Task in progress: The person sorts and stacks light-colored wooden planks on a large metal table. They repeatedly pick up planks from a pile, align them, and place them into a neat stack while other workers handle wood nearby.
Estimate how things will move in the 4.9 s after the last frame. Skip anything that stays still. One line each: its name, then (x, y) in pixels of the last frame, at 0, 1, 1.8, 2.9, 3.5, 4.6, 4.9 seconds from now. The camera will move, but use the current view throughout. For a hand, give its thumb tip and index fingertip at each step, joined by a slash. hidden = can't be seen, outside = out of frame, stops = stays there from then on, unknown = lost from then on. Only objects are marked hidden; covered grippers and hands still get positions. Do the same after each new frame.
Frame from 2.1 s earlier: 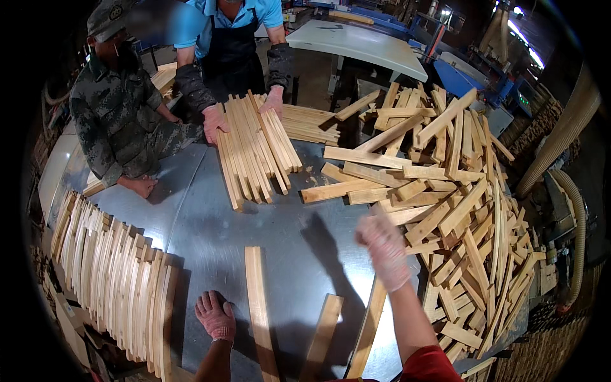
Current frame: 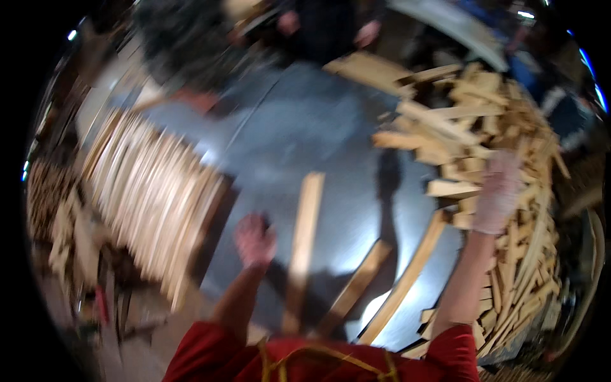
long pale wooden plank: (304, 248) (249, 231) (214, 242) (194, 238) (201, 255) (281, 253) (295, 262)
tan wooden plank: (355, 286) (355, 286) hidden (236, 228) (247, 258) (282, 254) (300, 263)
left hand: (270, 230)/(259, 218) (234, 285)/(236, 279) (183, 297)/(189, 296) (171, 287)/(183, 287) (175, 313)/(181, 303) (189, 278)/(188, 268) (184, 284)/(180, 270)
right hand: (487, 165)/(485, 152) (298, 263)/(317, 249) (216, 257)/(226, 245) (222, 273)/(234, 272) (237, 294)/(246, 279) (265, 287)/(288, 265) (270, 294)/(296, 274)

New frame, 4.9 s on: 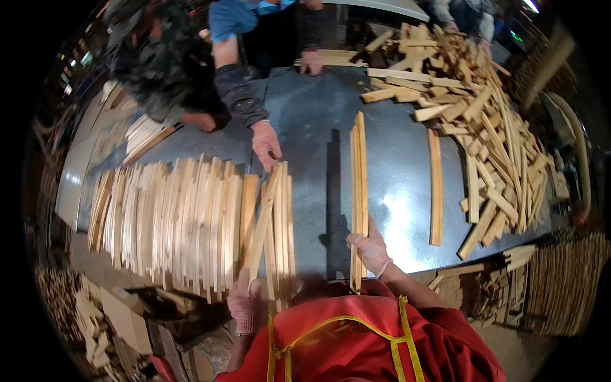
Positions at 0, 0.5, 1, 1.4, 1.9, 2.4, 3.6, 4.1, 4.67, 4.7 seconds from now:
long pale wooden plank: (355, 203) (400, 184) hidden hidden hidden hidden hidden hidden hidden hidden
tan wooden plank: (363, 196) (416, 178) hidden hidden hidden hidden hidden hidden hidden hidden
long tan wooden plank: (435, 186) (435, 186) (435, 186) (401, 196) (371, 215) hidden hidden hidden hidden hidden
small bundle of pale planks: (282, 229) (282, 229) (282, 229) (274, 226) (255, 218) (247, 219) (305, 230) (258, 215) (258, 238) (258, 238)
left hand: (260, 283)/(250, 271) (364, 261)/(355, 242) (362, 261)/(352, 244) (287, 263)/(264, 248) (263, 266)/(242, 247) (251, 262)/(232, 248) (264, 275)/(252, 254) (251, 264)/(231, 251) (272, 308)/(277, 307) (269, 304)/(274, 303)
right hand: (350, 235)/(360, 213) (396, 214)/(410, 194) (448, 148)/(454, 140) (406, 199)/(399, 192) (371, 240)/(366, 234) (476, 146)/(482, 141) (308, 252)/(314, 237) (264, 256)/(269, 242) (342, 249)/(340, 236) (334, 249)/(332, 235)

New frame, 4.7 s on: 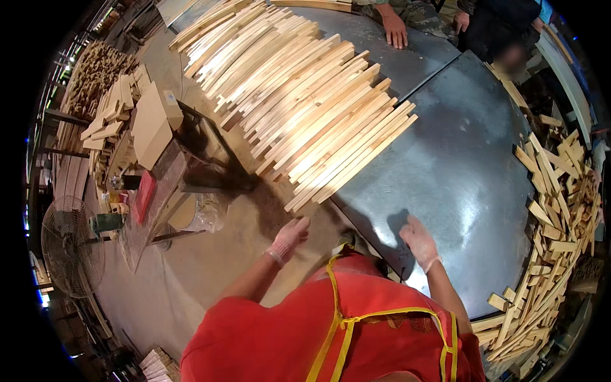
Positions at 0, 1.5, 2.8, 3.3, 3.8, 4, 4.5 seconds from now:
small bundle of pale planks: (353, 159) (362, 163) (368, 157) (368, 157) (372, 155) (368, 150) (385, 141)
pair of pale wooden planks: hidden (416, 197) (593, 238) hidden hidden hidden hidden
left hand: (305, 220)/(308, 221) (345, 208)/(345, 184) (405, 257)/(416, 242) (393, 229)/(395, 203) (353, 186)/(350, 166) (355, 176)/(352, 169) (351, 173)/(354, 157)
right hand: (402, 231)/(408, 218) (406, 203)/(408, 197) (584, 261)/(580, 258) (477, 282)/(482, 275) (443, 291)/(450, 282) (436, 289)/(444, 280) (425, 291)/(424, 286)

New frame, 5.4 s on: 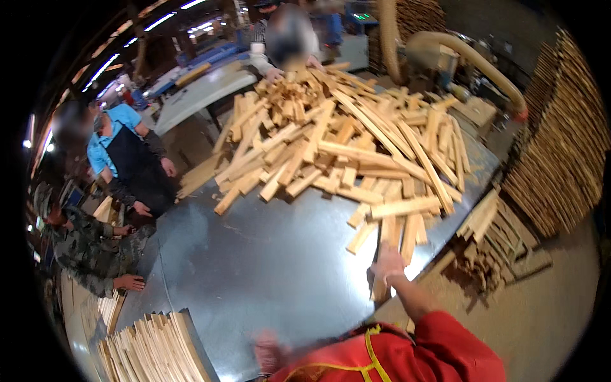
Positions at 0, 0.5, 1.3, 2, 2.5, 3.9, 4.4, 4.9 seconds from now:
flat tan wooden plank: (385, 258) (325, 273) (262, 326) (250, 300) (250, 300) (250, 300) (250, 300) (266, 270)
short pale wooden plank: (405, 207) (402, 212) (406, 216) (387, 229) (283, 265) (260, 304) (283, 268) hidden
short pale wooden plank: hidden hidden hidden hidden (350, 153) (268, 297) (288, 266) (278, 57)
left hand: (287, 349)/(271, 331) (303, 321)/(300, 314) (286, 342)/(284, 334) (312, 326)/(298, 312) (306, 302)/(294, 292) (294, 314)/(287, 305) (315, 294)/(301, 286) (313, 307)/(288, 295)
right hand: (373, 266)/(386, 246) (400, 232)/(396, 218) (383, 241)/(378, 224) (365, 239)/(364, 225) (370, 168)/(373, 155) (309, 338)/(303, 308) (327, 309)/(319, 291) (312, 110)/(312, 114)

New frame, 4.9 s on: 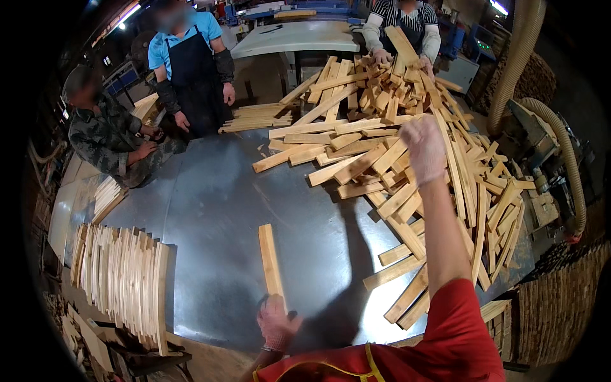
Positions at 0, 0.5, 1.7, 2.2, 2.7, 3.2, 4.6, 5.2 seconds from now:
flat tan wooden plank: (272, 267) (252, 286) (222, 215) stops
armful of loose wooden planks: (401, 177) (401, 177) (401, 177) (406, 179) (399, 187) (342, 260) (271, 277) (271, 277)
light wooden plank: hidden hidden hidden hidden hidden hidden (238, 258) (193, 294)
light wooden plank: hidden hidden hidden hidden hidden (381, 228) (299, 239) (216, 306)
left hand: (297, 317)/(280, 295) (272, 319)/(273, 309) (278, 235)/(265, 219) (387, 148)/(373, 138) (386, 183)/(378, 167) (294, 299)/(286, 277) (239, 291)/(228, 266) (204, 344)/(204, 331)
right hand: (410, 127)/(407, 130) (320, 300)/(324, 290) (426, 202)/(437, 199) (438, 178)/(450, 186) (413, 192)/(433, 199) (328, 295)/(367, 287) (324, 266)/(323, 240) (212, 313)/(217, 305)

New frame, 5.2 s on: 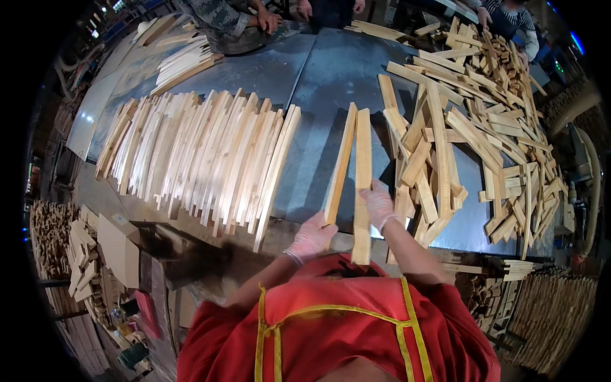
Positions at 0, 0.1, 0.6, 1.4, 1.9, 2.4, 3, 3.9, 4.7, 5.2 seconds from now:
light wooden plank: (341, 164) (342, 167) (332, 163) (330, 163) (329, 167) (331, 163) (334, 158) (337, 158) (338, 156) (315, 154)
light wooden plank: (363, 183) (347, 173) (339, 169) (338, 166) (335, 169) (337, 167) (341, 163) (344, 160) (345, 159) (323, 156)
long light wooden plank: (440, 143) (440, 143) (438, 135) (343, 173) (339, 174) (342, 175) (346, 168) (349, 163) (349, 161) (326, 159)
light wooden plank: hidden hidden hidden (424, 139) (428, 132) (380, 155) (352, 171) hidden hidden hidden
short light wooden plank: hidden hidden hidden hidden hidden (407, 177) (398, 152) (351, 174) (351, 173) (329, 171)
light wooden plank: hidden hidden hidden hidden hidden (420, 119) (420, 119) (420, 119) (403, 162) (363, 177)
left hand: (338, 227)/(334, 213) (341, 229)/(337, 214) (325, 224)/(322, 216) (332, 228)/(328, 212) (334, 226)/(328, 212) (334, 223)/(330, 212) (335, 227)/(318, 197) (342, 221)/(326, 190) (339, 220)/(326, 189) (321, 216)/(306, 188)
right hand: (358, 190)/(359, 183) (341, 199)/(343, 192) (437, 187)/(447, 175) (386, 189)/(392, 179) (410, 166)/(415, 162) (362, 222)/(366, 203) (400, 196)/(411, 178) (366, 199)/(368, 191) (400, 190)/(394, 182) (352, 211)/(359, 198)

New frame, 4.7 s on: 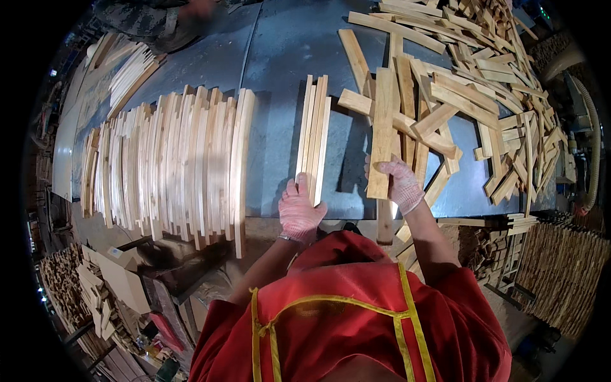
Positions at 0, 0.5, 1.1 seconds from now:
light wooden plank: (305, 134) (279, 137) (280, 135)
light wooden plank: (313, 137) (287, 140) (287, 136)
long light wooden plank: (319, 138) (292, 142) (293, 137)
short light wooden plank: (324, 151) (298, 154) (299, 152)
light wooden plank: (381, 132) (339, 153) (331, 148)
left hand: (320, 205)/(299, 174) (300, 204)/(277, 178) (304, 209)/(279, 183)
right hand: (382, 165)/(374, 155) (331, 195)/(338, 177) (388, 127)/(395, 108)

